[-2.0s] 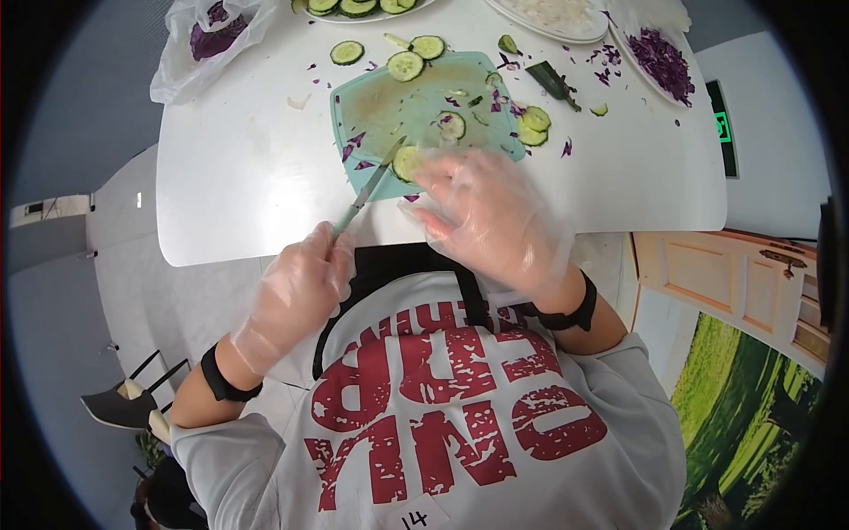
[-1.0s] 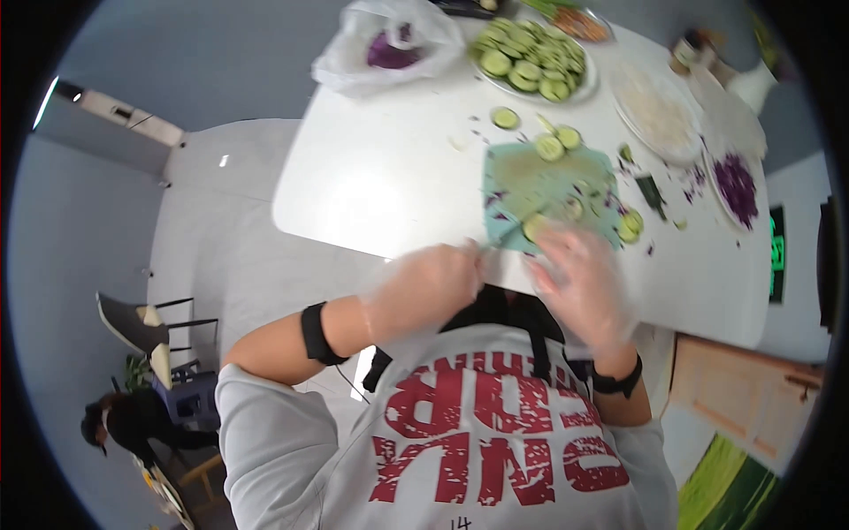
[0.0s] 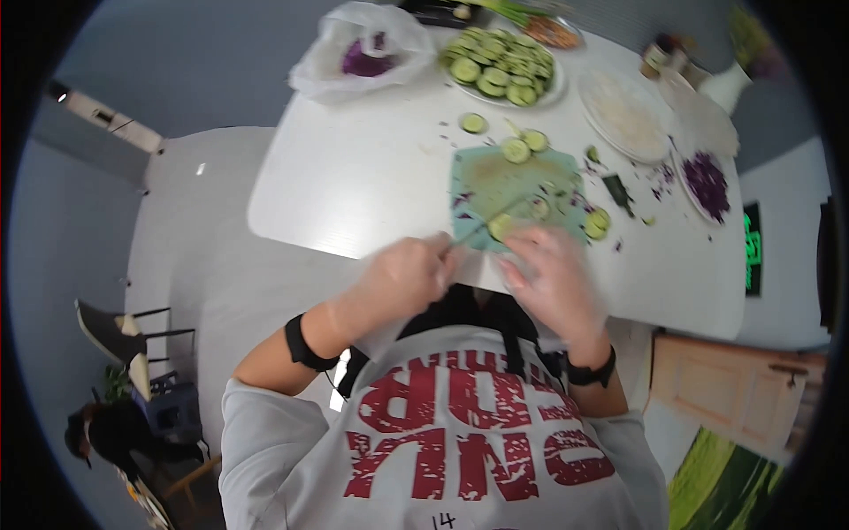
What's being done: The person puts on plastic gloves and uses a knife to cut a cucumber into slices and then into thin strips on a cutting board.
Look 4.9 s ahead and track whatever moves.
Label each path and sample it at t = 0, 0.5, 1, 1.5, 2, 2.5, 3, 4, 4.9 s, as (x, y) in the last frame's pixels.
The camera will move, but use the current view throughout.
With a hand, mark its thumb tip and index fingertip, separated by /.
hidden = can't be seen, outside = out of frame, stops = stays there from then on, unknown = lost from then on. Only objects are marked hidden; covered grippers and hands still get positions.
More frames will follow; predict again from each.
left hand: (453, 253)/(442, 259) (451, 253)/(434, 272) (449, 253)/(434, 276) (459, 252)/(444, 259) (453, 247)/(435, 263) (451, 259)/(432, 271) (455, 258)/(439, 261) (455, 262)/(435, 273) (457, 264)/(438, 268)

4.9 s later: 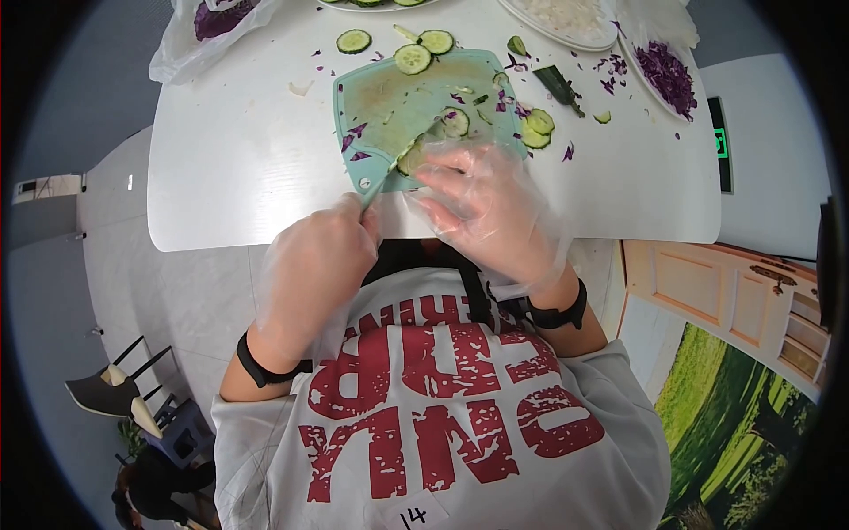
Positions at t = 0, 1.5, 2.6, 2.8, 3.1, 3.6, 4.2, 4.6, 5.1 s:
knife with light green handle: (390, 171) (389, 173) (380, 182) (379, 183) (378, 185) (379, 181) (373, 187) (361, 196) (362, 194)
left hand: (365, 217)/(345, 227) (366, 220)/(350, 232) (361, 217)/(343, 247) (358, 220)/(342, 244) (355, 226)/(341, 242) (352, 225)/(331, 235) (346, 240)/(335, 233) (327, 247)/(312, 253) (337, 246)/(320, 246)
right hand: (429, 204)/(422, 175) (428, 202)/(424, 176) (439, 197)/(439, 178) (445, 195)/(443, 176) (441, 199)/(439, 173) (438, 199)/(431, 171) stops

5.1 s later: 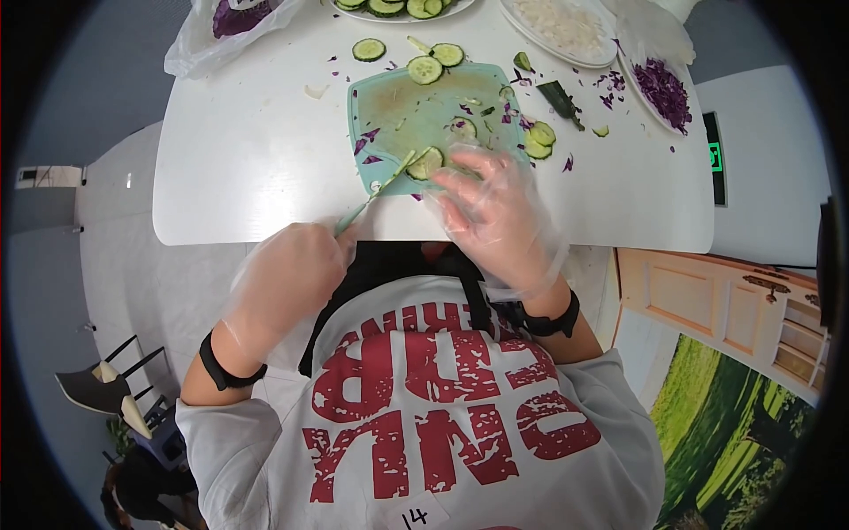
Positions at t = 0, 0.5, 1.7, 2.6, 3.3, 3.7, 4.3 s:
knife with light green handle: (373, 196) (379, 193) (380, 193) (378, 177) (378, 188) stops
left hand: (346, 246)/(329, 246) (363, 241)/(327, 246) (362, 237)/(328, 248) (350, 216)/(340, 236) (342, 224)/(328, 235) (344, 219)/(336, 221) (339, 221)/(326, 227)
right hand: (446, 202)/(441, 177) (444, 202)/(440, 178) (445, 203)/(440, 178) (450, 201)/(458, 164) (453, 201)/(450, 163) (451, 204)/(444, 166) (452, 201)/(443, 169)

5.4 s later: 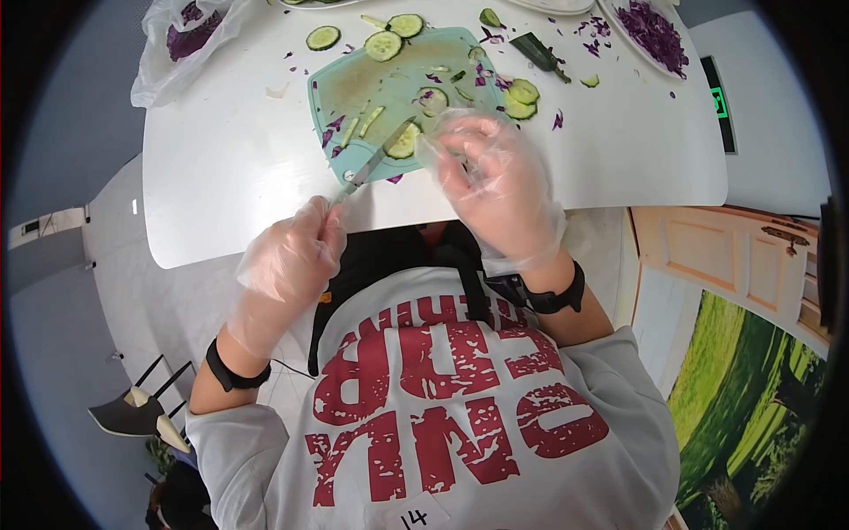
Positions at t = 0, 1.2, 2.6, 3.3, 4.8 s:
knife with light green handle: (363, 171) (384, 157) (383, 167) stops
left hand: (331, 212)/(320, 228) (359, 197)/(336, 214) (346, 215)/(334, 225) (351, 199)/(339, 207) (350, 210)/(334, 225)
right hand: (446, 158)/(442, 141) (435, 177)/(418, 158) (438, 178)/(417, 158) (433, 170)/(419, 149) (439, 169)/(417, 148)

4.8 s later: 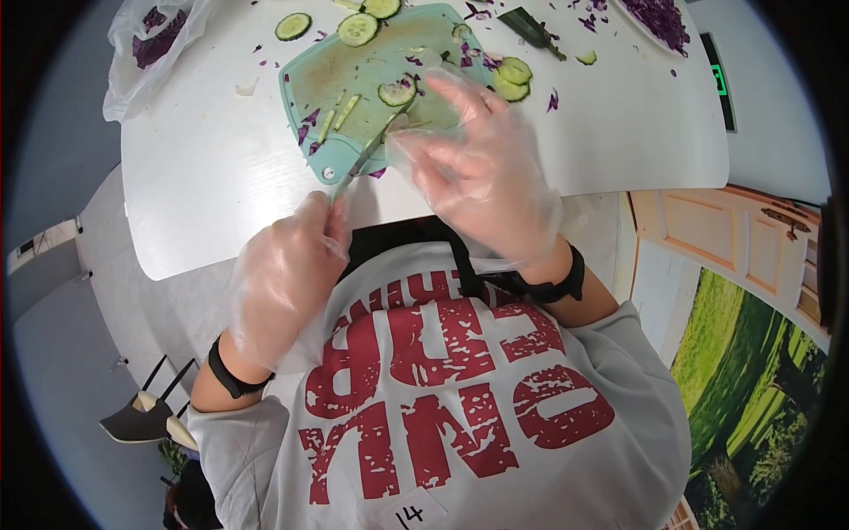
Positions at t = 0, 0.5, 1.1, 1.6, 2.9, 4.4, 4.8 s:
knife with light green handle: (362, 159) (346, 161) (326, 163) (280, 156) (332, 164) outside outside
thin cucumber slice with cabbage fleck: (397, 93) (378, 86) stops
thin cucumber strips: (337, 118) (337, 118) (340, 119) (339, 123) (353, 127) (325, 128) (325, 128)
right hand: (425, 161)/(399, 140) (421, 159)/(399, 137) (421, 158)/(403, 139) (433, 138)/(432, 127) (393, 184)/(382, 135) outside outside

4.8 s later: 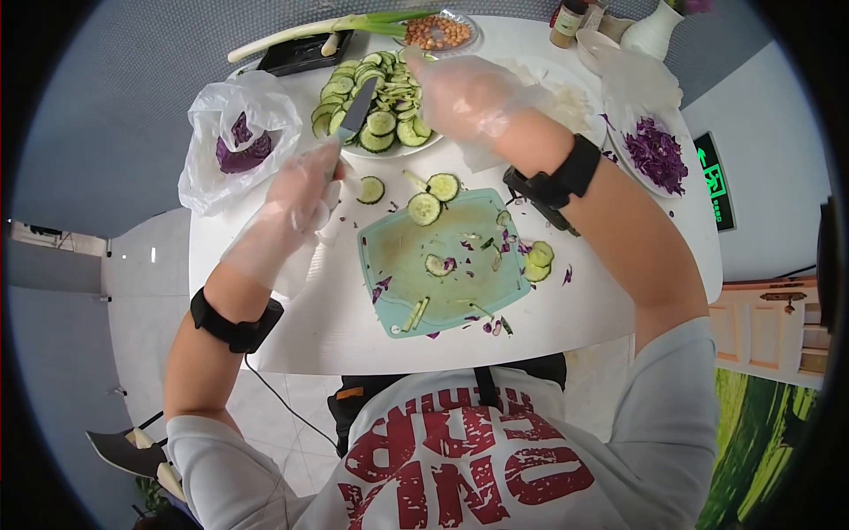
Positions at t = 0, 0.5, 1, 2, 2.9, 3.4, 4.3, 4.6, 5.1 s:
knife with light green handle: (352, 119) (360, 219) (357, 256) (372, 314) (406, 321) stops
round cucumber slice: (424, 208) (424, 208) (421, 206) (446, 310) stops
left hand: (331, 144)/(337, 176) (336, 238)/(327, 281) (332, 279)/(326, 318) (350, 355)/(341, 371) (378, 362)/(370, 372) (383, 361)/(369, 371) (376, 363)/(365, 374) (379, 366)/(366, 383) (384, 365)/(370, 379)
right hand: (435, 97)/(412, 60) (450, 206)/(446, 189) (436, 218)/(443, 201) (446, 297)/(445, 288) (463, 354)/(451, 317) stops

